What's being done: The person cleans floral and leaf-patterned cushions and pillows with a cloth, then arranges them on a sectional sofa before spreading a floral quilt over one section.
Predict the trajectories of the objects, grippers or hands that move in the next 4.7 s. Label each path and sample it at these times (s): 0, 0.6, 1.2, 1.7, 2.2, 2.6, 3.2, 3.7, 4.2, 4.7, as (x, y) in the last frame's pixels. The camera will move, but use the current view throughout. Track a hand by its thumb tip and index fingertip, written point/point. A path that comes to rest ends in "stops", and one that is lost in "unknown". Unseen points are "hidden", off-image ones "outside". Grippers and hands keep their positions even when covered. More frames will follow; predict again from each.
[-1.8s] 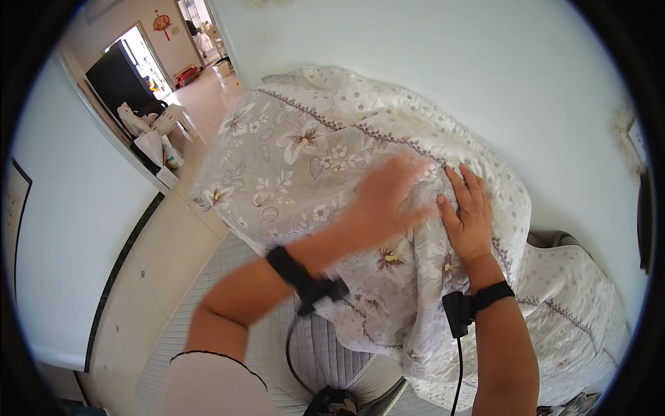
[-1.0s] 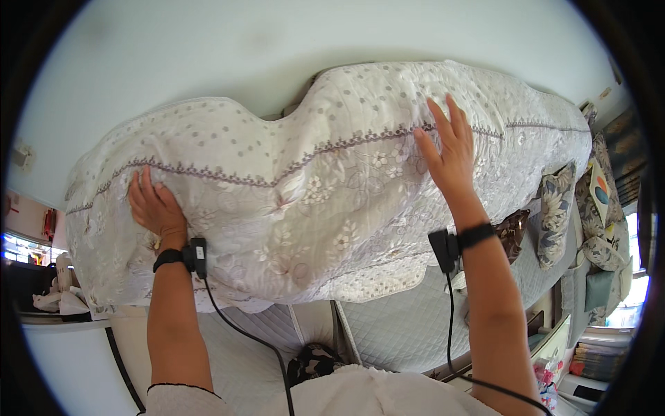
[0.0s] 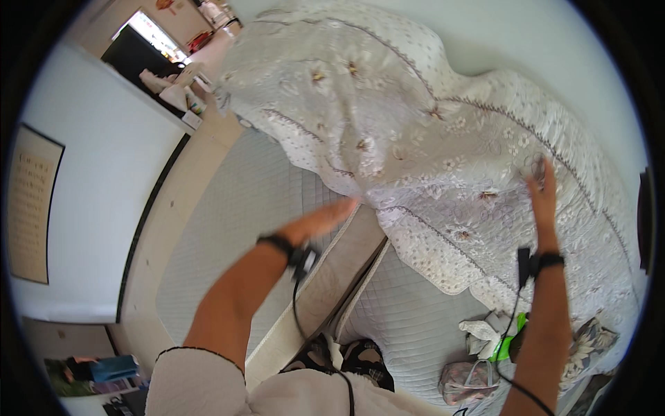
left hand: (347, 224)/(350, 222) (269, 404)/(276, 402) outside outside outside outside (170, 405)/(173, 404) (137, 350)/(140, 351) (112, 268)/(115, 267) (126, 234)/(129, 233)
right hand: (527, 195)/(541, 177) (356, 332)/(355, 321) (307, 332)/(310, 330) (240, 369)/(244, 366) (238, 379)/(242, 378) (229, 397)/(232, 397) (155, 346)/(158, 345) (162, 337)/(163, 339) (151, 296)/(152, 299) (144, 239)/(144, 240)

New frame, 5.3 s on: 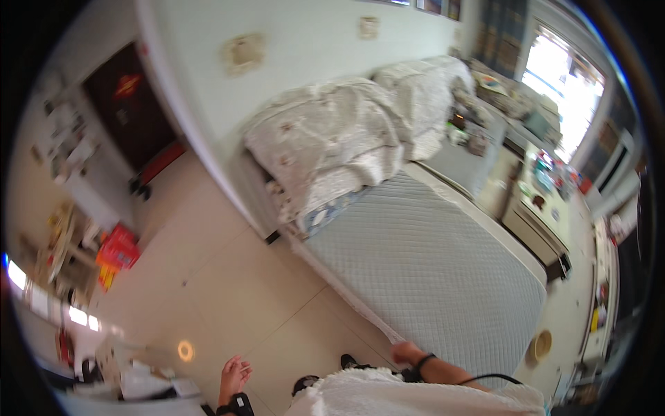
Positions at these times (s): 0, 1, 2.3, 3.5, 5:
white floral quilt: (332, 135) (305, 115) (316, 146) (310, 170) (320, 136)
left hand: (233, 362)/(235, 358) (240, 142)/(244, 151) (219, 157)/(226, 161) (230, 164)/(234, 168) (229, 169)/(231, 169)
right hand: (393, 356)/(396, 358) (311, 206)/(310, 218) (314, 223)/(320, 223) (313, 258)/(312, 255) (293, 211)/(298, 222)

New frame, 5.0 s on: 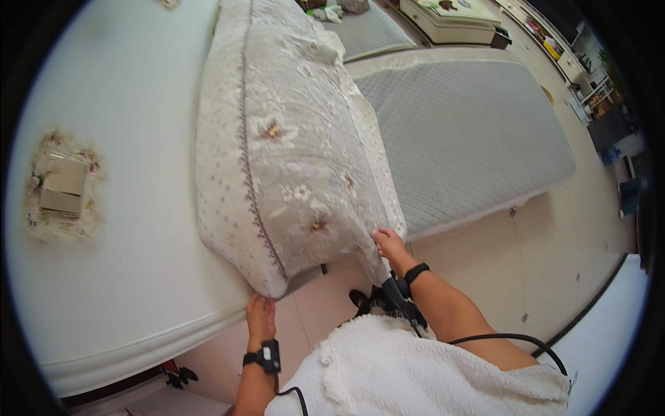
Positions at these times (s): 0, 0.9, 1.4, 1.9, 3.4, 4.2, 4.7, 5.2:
white floral quilt: (291, 135) (276, 100) (287, 88) (291, 83) (284, 137) (296, 171) (298, 153) (298, 153)
left hand: (261, 296)/(260, 293) (229, 184)/(204, 183) (218, 91)/(206, 93) (216, 62)/(218, 57) (244, 204)/(213, 189) (279, 268)/(267, 247) (316, 285)/(307, 272) (388, 289)/(382, 283)
right hand: (372, 232)/(377, 231) (248, 157)/(238, 136) (253, 156)/(241, 136) (253, 157)/(241, 137) (340, 223)/(316, 187) (411, 297)/(409, 296) (441, 315)/(439, 311) (480, 353)/(477, 350)

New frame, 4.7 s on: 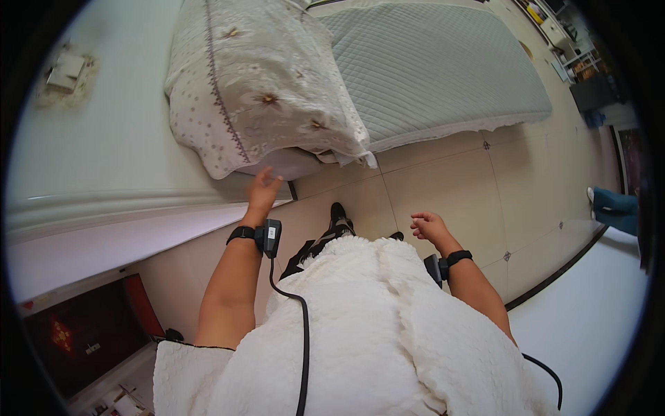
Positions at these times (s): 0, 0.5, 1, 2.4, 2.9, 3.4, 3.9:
white floral quilt: (265, 73) (265, 73) (275, 71) (283, 66) (274, 44) (274, 31) (269, 55)
left hand: (277, 175)/(268, 164) (354, 184)/(347, 182) (350, 150)/(356, 149) (348, 119)/(359, 119) (367, 123)/(362, 116) (359, 148)/(356, 127) (342, 103)/(351, 101)
right hand: (415, 218)/(412, 216) (463, 275)/(460, 273) (452, 261)/(448, 260) (392, 149)/(394, 149) (403, 129)/(388, 148) (377, 86)/(353, 98) (395, 90)/(365, 109)

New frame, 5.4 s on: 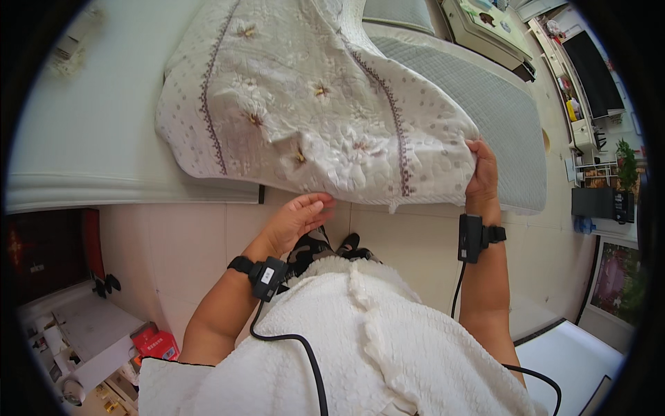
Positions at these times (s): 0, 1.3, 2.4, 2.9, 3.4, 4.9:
white floral quilt: (306, 104) (372, 27) outside (557, 49) (583, 140) (610, 157)
left hand: (317, 199)/(325, 195) outside unknown
right hand: (469, 141)/(463, 128) (416, 108)/(447, 74) (613, 142)/(612, 132) unknown

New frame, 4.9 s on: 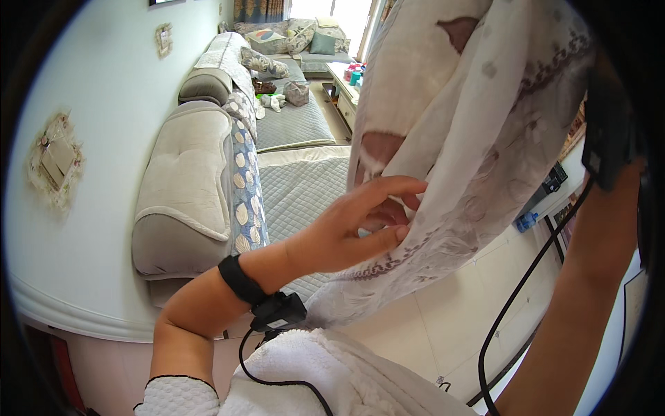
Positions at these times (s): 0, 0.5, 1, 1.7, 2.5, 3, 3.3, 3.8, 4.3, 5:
white floral quilt: (468, 146) (393, 130) (305, 152) (301, 262) (299, 210) (350, 190) (404, 189) (456, 194) (408, 199) (326, 238)
left hand: (396, 224)/(414, 188) (308, 310)/(355, 265) (217, 177)/(222, 173) (275, 304)/(278, 280) (268, 167)/(265, 170) (344, 195)/(346, 179) (338, 169)/(360, 149) (393, 219)/(416, 205) (325, 264)/(338, 250) (252, 242)/(263, 232)

